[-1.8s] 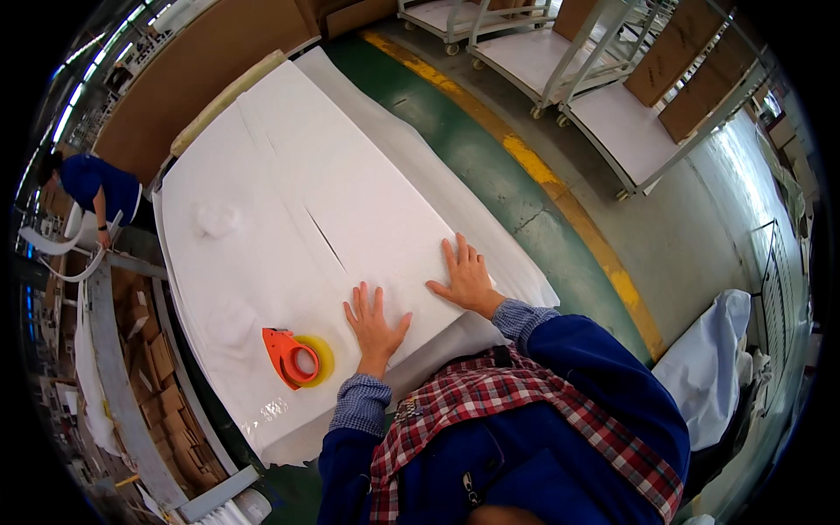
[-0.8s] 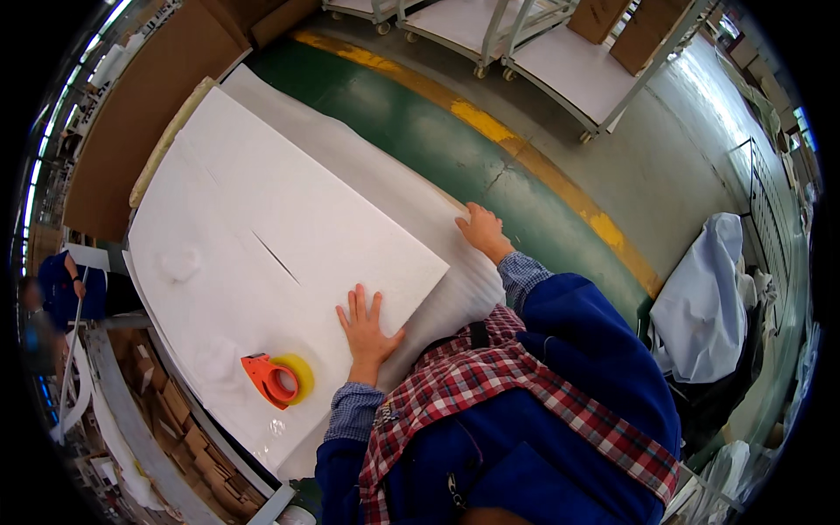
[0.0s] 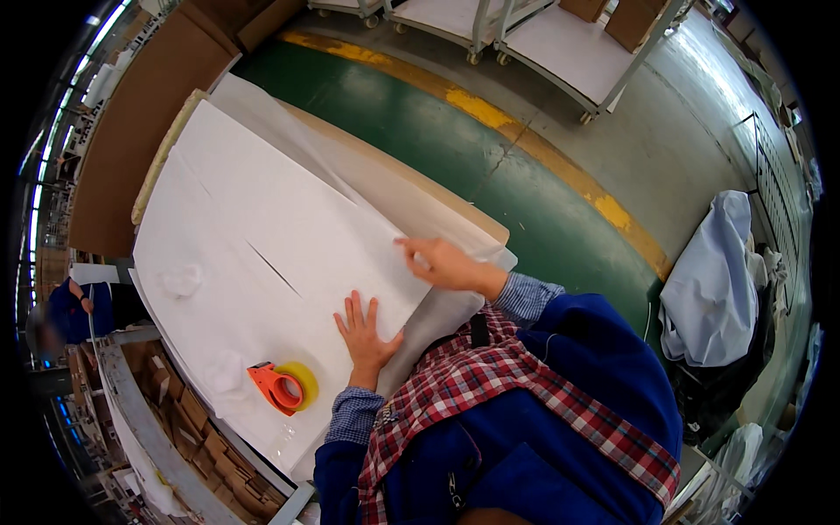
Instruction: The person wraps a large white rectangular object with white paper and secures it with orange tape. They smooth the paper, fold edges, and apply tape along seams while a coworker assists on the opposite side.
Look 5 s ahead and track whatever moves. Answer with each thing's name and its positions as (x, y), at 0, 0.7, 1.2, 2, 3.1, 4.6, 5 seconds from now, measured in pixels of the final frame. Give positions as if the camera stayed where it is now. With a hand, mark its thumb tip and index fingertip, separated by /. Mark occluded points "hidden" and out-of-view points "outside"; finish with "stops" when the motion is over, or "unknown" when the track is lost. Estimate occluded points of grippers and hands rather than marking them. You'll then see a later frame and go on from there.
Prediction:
thin white foam wrapping sheet: (352, 190) (327, 219) (327, 219) (337, 196) (320, 181) (347, 211) (347, 211)
left hand: (399, 332)/(374, 301) (393, 316)/(371, 290) (393, 292)/(374, 277) (384, 302)/(367, 285) (400, 301)/(380, 285) (407, 288)/(384, 269) (407, 292)/(386, 274)
right hand: (413, 263)/(410, 256) (408, 304)/(400, 294) (412, 324)/(409, 308) (389, 284)/(401, 240) (441, 308)/(429, 265) (307, 426)/(276, 404) (303, 416)/(290, 401)

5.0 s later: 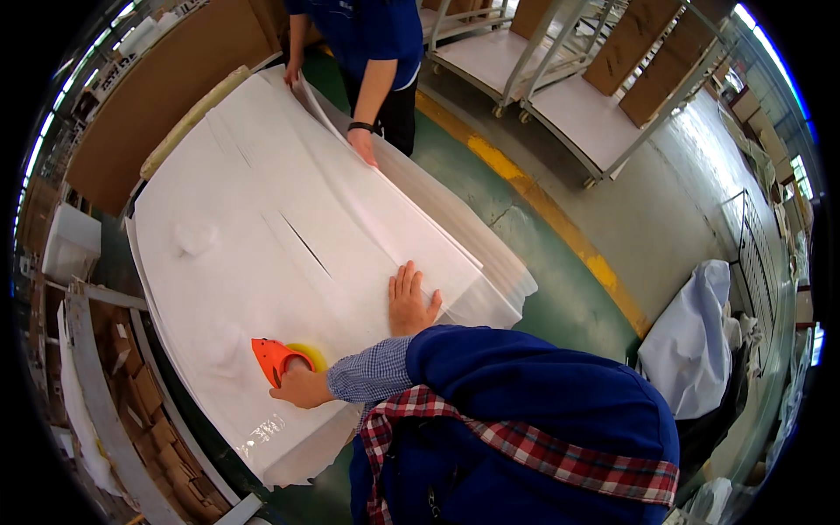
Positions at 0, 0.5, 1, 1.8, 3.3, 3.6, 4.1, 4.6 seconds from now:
orange tape dispenser with yellow roll: (285, 361) (329, 302) (386, 241) (371, 253) (374, 251) (388, 234) (418, 223) (431, 243)
left hand: (435, 294)/(418, 273) (435, 294)/(419, 272) (428, 301)/(418, 286) (426, 298)/(418, 291) (467, 275)/(461, 249) (463, 280)/(460, 258) (379, 312)/(350, 298) (378, 309)/(350, 295)
right hand: (295, 410)/(283, 391) (347, 329)/(348, 282) (402, 279)/(387, 242) (459, 260)/(458, 258) (380, 286)/(383, 263) (389, 267)/(398, 257) (418, 252)/(411, 249) (429, 280)/(425, 272)

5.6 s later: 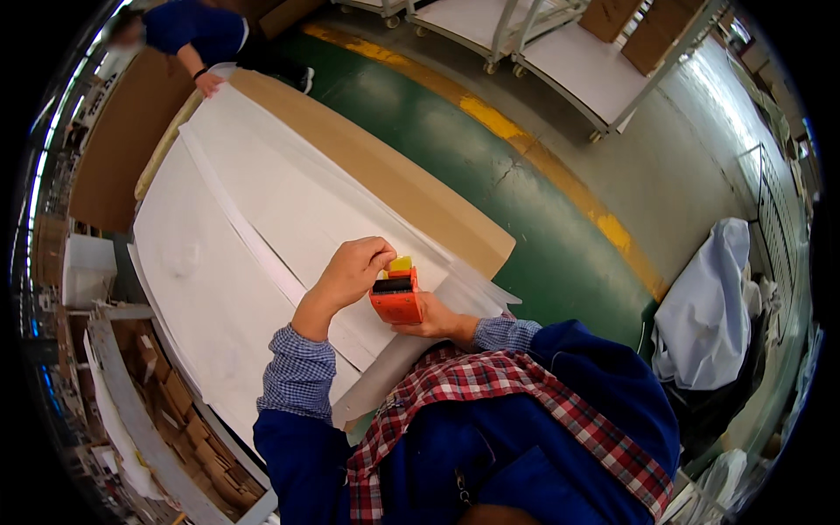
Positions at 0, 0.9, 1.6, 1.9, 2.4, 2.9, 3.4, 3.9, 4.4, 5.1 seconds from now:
orange tape dispenser with yellow roll: (396, 293) (401, 293) (375, 324) (383, 318) (389, 307) (382, 311) (322, 393) (330, 377) (323, 382) (257, 452)
left hand: (391, 254)/(388, 259) (449, 228)/(444, 227) (429, 253)/(427, 242) (341, 258)/(337, 243) (360, 356)/(344, 329) (363, 351)/(349, 323) (358, 349)/(348, 322) (292, 427)/(284, 405) (285, 449)/(278, 428) (271, 433)/(279, 419)
right hand: (395, 329)/(388, 309) (363, 330)/(364, 312) (348, 354)/(346, 339) (372, 326)/(364, 321) (391, 292)/(382, 293) (390, 300)/(379, 299) (335, 380)/(318, 379) (339, 371)/(328, 365) (322, 378)/(321, 369) (250, 453)/(252, 442)

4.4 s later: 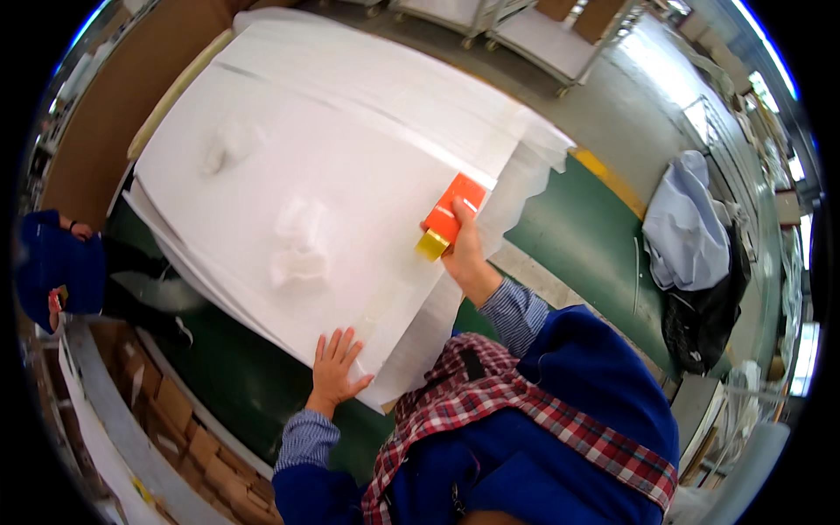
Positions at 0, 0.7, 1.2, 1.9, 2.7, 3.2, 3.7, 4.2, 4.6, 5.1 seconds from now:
orange tape dispenser with yellow roll: (450, 215) (340, 383) (336, 388) (333, 396) (417, 438) (493, 419) (567, 346) (585, 258) (603, 189) (443, 131)
large white rectangular panel: (322, 164) (322, 164) (322, 164) (322, 164) (322, 164) (322, 164) (325, 154) (325, 159) (309, 182) (291, 183)
left hand: (371, 377)/(359, 345) (344, 363)/(360, 330) (343, 356)/(360, 328) (349, 361)/(374, 331) (338, 365)/(354, 323) (436, 268)/(421, 229) (482, 195)/(461, 167) (472, 200)/(460, 174) (472, 196)/(444, 172) (472, 199)/(441, 176)
right hand: (458, 199)/(443, 205) (334, 380)/(327, 371) (331, 387)/(323, 381) (327, 387)/(327, 389) (403, 442)/(423, 438) (485, 422)/(495, 425) (566, 350)/(563, 361) (582, 257)/(585, 270) (598, 188)/(603, 201) (464, 167)/(451, 146)

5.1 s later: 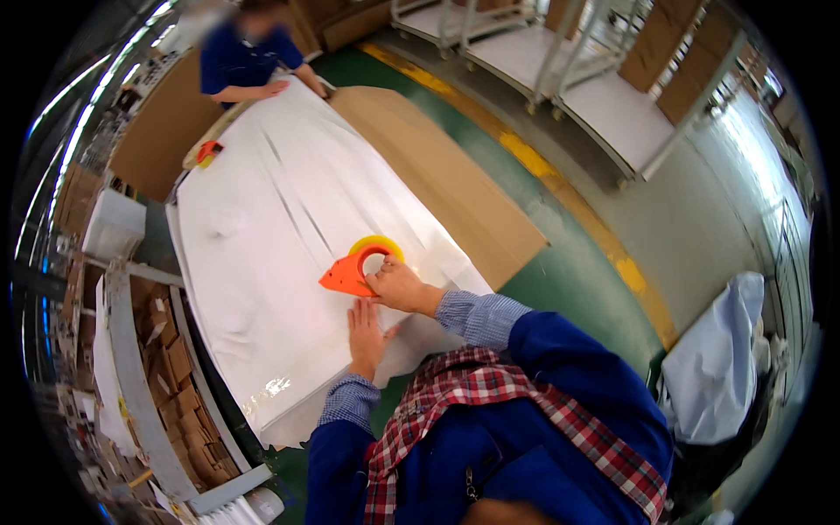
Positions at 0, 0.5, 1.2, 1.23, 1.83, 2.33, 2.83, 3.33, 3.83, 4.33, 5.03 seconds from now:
left hand: (397, 328)/(371, 301) (410, 325)/(381, 301) (299, 361)/(275, 376) (291, 363)/(269, 382) (252, 389)/(253, 411) (251, 394)/(256, 410) (252, 395)/(263, 414) (248, 394)/(264, 406) (263, 399)/(248, 397) (387, 341)/(362, 320) (378, 347)/(350, 317)
right hand: (379, 305)/(374, 280) (420, 250)/(439, 218) (425, 265)/(418, 225) (426, 265)/(418, 224) (433, 252)/(455, 217) (426, 252)/(449, 216) (437, 236)/(472, 234) (437, 234)/(470, 239) (418, 240)/(440, 206) (411, 256)/(427, 221) (438, 295)/(412, 256)

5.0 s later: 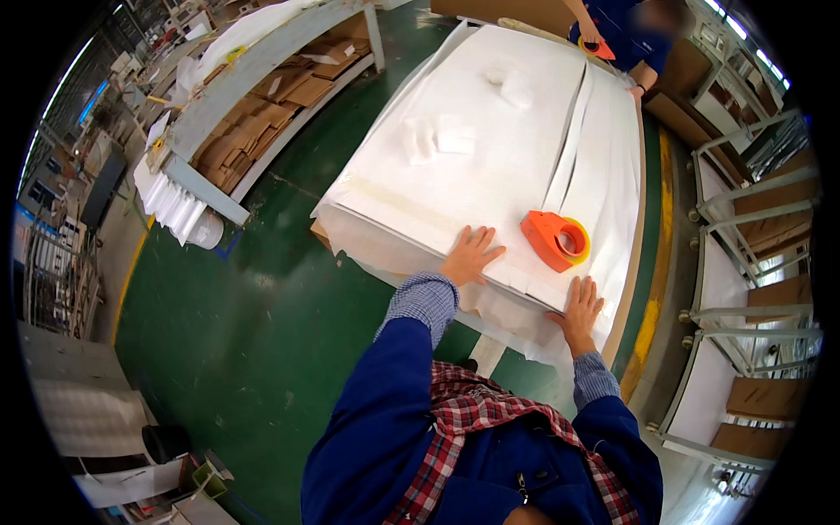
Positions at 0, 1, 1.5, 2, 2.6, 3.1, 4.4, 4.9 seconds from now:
long narrow white edge strip: (387, 112) (387, 112) (387, 112) (387, 112) (391, 85) (415, 86) (461, 50) (460, 21)
left hand: (483, 284)/(503, 246) (340, 366)/(332, 363) (341, 371)/(335, 373) (329, 280)/(327, 275) (363, 192)/(361, 185) (402, 157)/(406, 168) (468, 68)/(468, 78) (468, 63)/(465, 68)
right hand: (551, 317)/(579, 279) (441, 256)/(465, 211) (442, 259)/(469, 221) (442, 262)/(467, 223) (447, 284)/(472, 239) (425, 273)/(465, 245) (455, 60)/(474, 54) (461, 49)/(469, 47)

